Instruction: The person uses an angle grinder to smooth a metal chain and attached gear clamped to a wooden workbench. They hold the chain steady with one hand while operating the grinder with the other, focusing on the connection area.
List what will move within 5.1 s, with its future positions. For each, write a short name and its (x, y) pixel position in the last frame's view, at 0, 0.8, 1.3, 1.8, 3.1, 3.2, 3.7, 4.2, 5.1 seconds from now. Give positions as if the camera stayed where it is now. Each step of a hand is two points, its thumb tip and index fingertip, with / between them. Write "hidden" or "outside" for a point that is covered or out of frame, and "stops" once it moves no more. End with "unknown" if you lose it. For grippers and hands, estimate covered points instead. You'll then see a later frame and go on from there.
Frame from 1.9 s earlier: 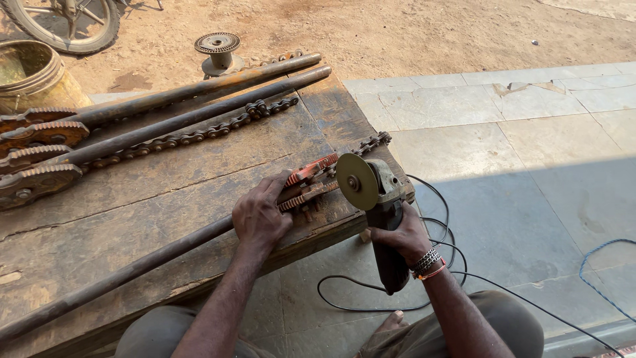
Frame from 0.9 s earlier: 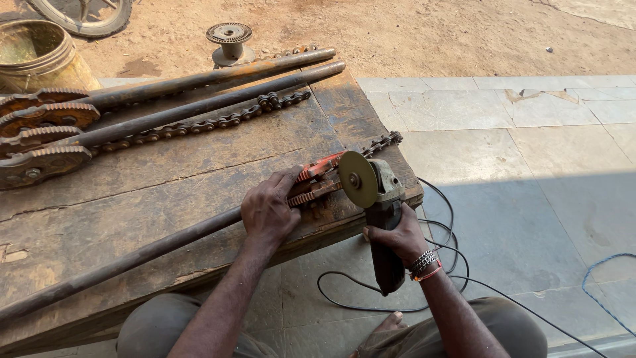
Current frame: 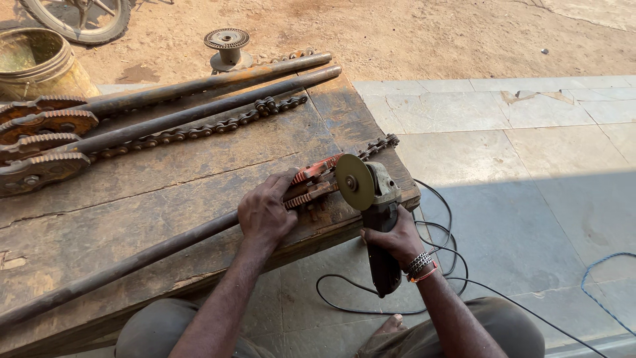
right hand: (363, 234)/(375, 213) (366, 232)/(375, 211) (377, 235)/(377, 213) (368, 235)/(373, 211) (365, 233)/(373, 213) (366, 235)/(372, 213) (369, 231)/(374, 210) (363, 233)/(371, 213) (363, 235)/(369, 214)

